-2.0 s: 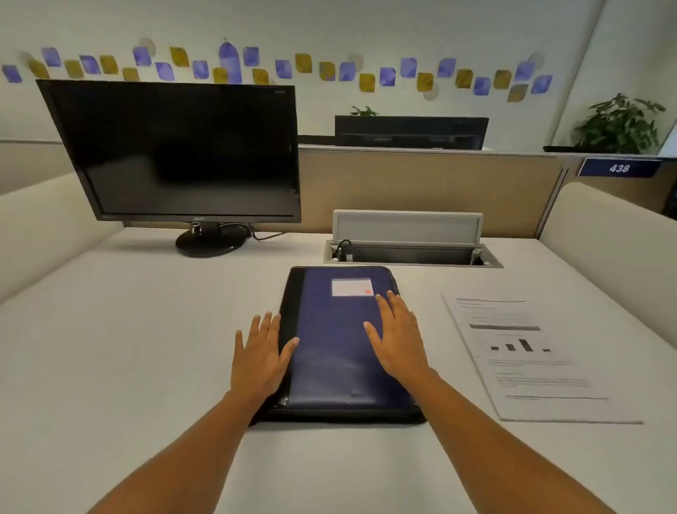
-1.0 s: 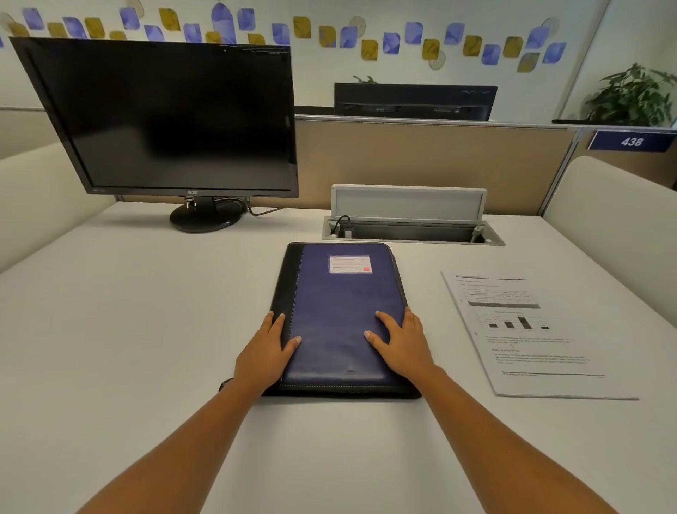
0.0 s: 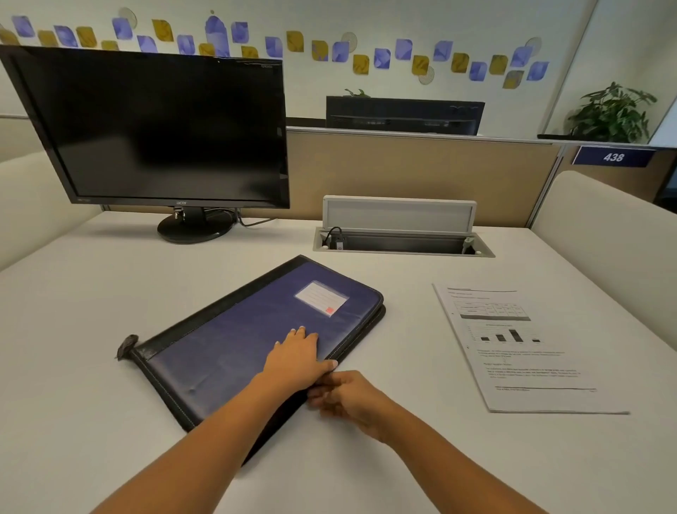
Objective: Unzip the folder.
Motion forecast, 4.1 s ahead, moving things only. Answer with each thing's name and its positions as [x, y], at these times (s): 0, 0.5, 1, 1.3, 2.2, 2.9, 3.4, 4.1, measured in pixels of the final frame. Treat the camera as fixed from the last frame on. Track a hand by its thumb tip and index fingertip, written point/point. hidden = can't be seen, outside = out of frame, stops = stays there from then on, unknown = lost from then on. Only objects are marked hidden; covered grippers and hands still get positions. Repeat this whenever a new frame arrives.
left hand: [334, 358]/[315, 331] [326, 367]/[317, 331] [302, 397]/[306, 357] [272, 409]/[294, 364] [349, 362]/[330, 332] [381, 358]/[350, 319] [381, 359]/[351, 319] [367, 346]/[352, 317]
right hand: [325, 402]/[309, 387] [365, 352]/[360, 354] [371, 324]/[386, 313] [367, 344]/[378, 343] [376, 374]/[381, 383] [385, 314]/[390, 304] [387, 311]/[381, 311] [383, 342]/[382, 345]

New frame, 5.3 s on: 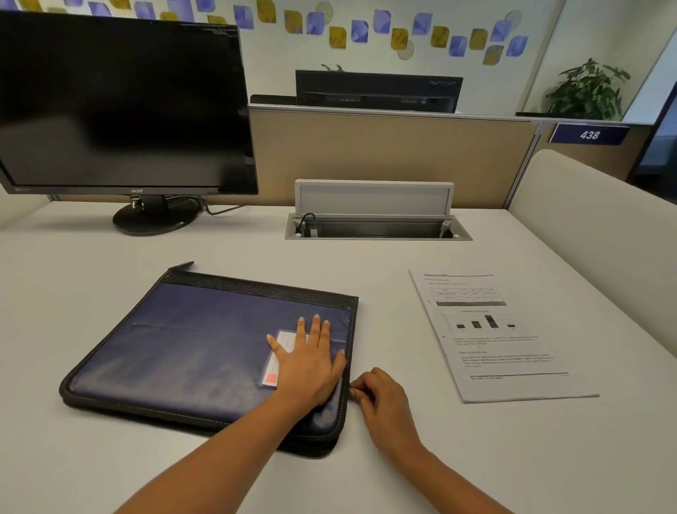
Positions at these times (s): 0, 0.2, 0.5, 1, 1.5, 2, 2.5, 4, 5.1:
blue zippered folder: [222, 350] [221, 350] [238, 343] [243, 342] [244, 341] [242, 341] [243, 341] [245, 340] [248, 339]
left hand: [341, 345]/[325, 314] [339, 357]/[327, 320] [321, 385]/[315, 327] [325, 390]/[313, 326] [328, 380]/[314, 320] [329, 379]/[314, 320] [332, 377]/[311, 327] [340, 363]/[312, 320] [342, 349]/[311, 320]
right hand: [352, 380]/[352, 385] [354, 371]/[347, 369] [374, 340]/[368, 338] [381, 334]/[373, 330] [389, 361]/[382, 359] [387, 363]/[382, 360] [383, 342]/[380, 340] [389, 343]/[386, 339] [368, 356]/[368, 355]

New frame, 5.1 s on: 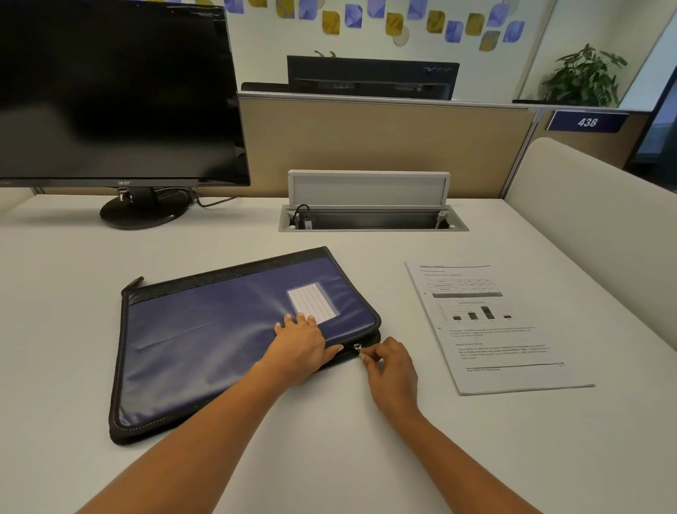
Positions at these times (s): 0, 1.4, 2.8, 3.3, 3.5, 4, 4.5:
blue zippered folder: [241, 334] [245, 338] [259, 326] [260, 325] [259, 326] [278, 323] [290, 316]
left hand: [337, 343]/[306, 314] [320, 355]/[307, 323] [313, 366]/[281, 320] [313, 362]/[281, 319] [315, 363]/[283, 319] [302, 413]/[307, 337] [315, 409]/[321, 341]
right hand: [364, 350]/[364, 348] [331, 362]/[334, 361] [372, 325]/[371, 325] [326, 363]/[324, 366] [319, 364]/[319, 367] [360, 334]/[360, 337] [378, 321]/[378, 322]

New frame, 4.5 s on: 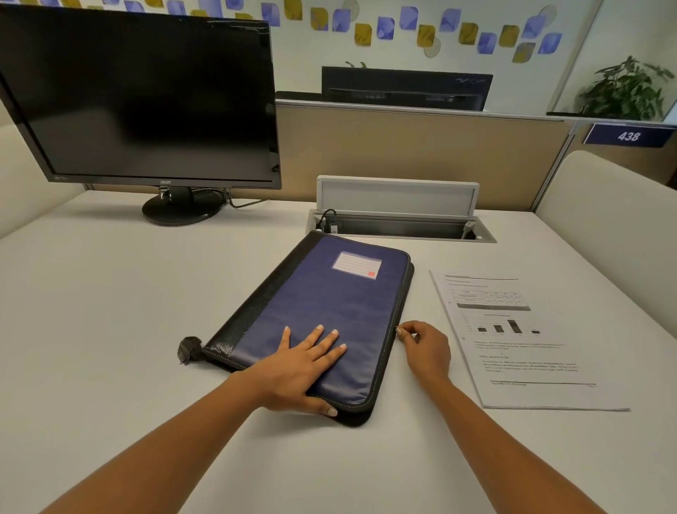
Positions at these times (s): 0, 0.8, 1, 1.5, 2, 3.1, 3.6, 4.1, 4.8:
blue zippered folder: [315, 316] [324, 301] [323, 301] [323, 299] [325, 300] [322, 298] stops
left hand: [336, 409]/[345, 342] [377, 367]/[358, 317] [382, 362]/[361, 314] [362, 369]/[356, 318] [308, 376]/[314, 328] [311, 366]/[315, 330] [300, 372]/[289, 384] [308, 370]/[309, 390] [275, 388]/[268, 403]
right hand: [402, 327]/[401, 328] [408, 367]/[406, 369] [405, 370]/[404, 370] [395, 372]/[393, 373] [388, 376]/[387, 379] [309, 379]/[310, 373] [310, 376]/[315, 379] [311, 386]/[308, 379] [330, 371]/[330, 330]

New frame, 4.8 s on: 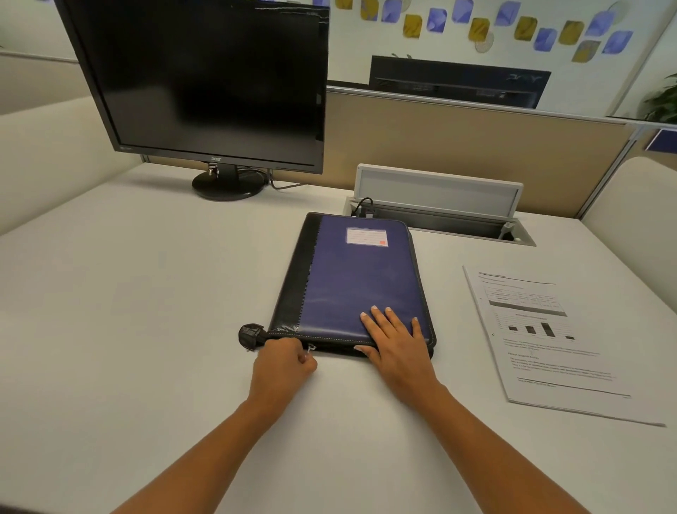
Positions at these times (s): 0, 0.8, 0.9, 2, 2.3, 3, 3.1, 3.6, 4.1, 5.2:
left hand: [307, 355]/[301, 366] [278, 353]/[274, 362] [277, 352]/[272, 361] [282, 340]/[276, 355] [287, 342]/[283, 359] [317, 339]/[311, 356] [314, 338]/[306, 356] [301, 344]/[293, 362] [310, 345]/[304, 352] [299, 344]/[291, 357]

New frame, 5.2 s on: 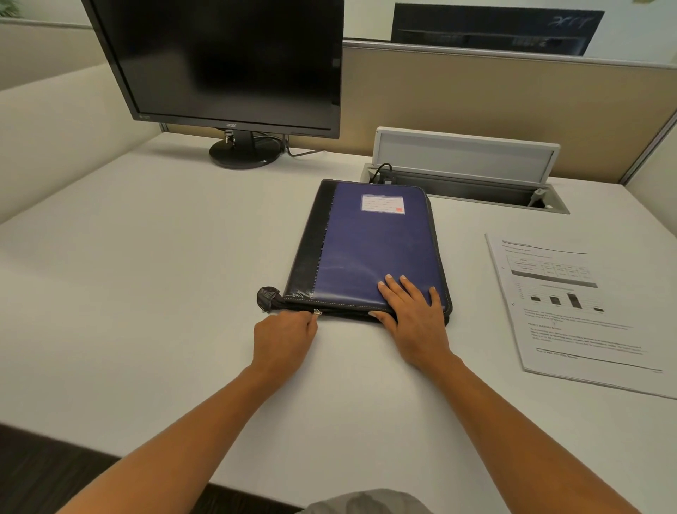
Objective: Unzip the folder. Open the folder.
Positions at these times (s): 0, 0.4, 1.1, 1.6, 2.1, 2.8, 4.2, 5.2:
blue zippered folder: [370, 246] [373, 245] [389, 242] [386, 242] [387, 242] [388, 242] [381, 243] [362, 241]
left hand: [311, 309]/[304, 321] [303, 310]/[291, 319] [339, 320]/[328, 308] [336, 332]/[332, 320] [334, 333]/[328, 325] [331, 324]/[322, 325] [307, 315]/[297, 318] [371, 305]/[356, 255]
right hand: [374, 308]/[381, 278] [386, 307]/[388, 277] [434, 308]/[433, 297] [357, 313]/[381, 320] [377, 313]/[379, 319] [407, 307]/[407, 324] [363, 318]/[373, 334] [435, 273]/[442, 267]

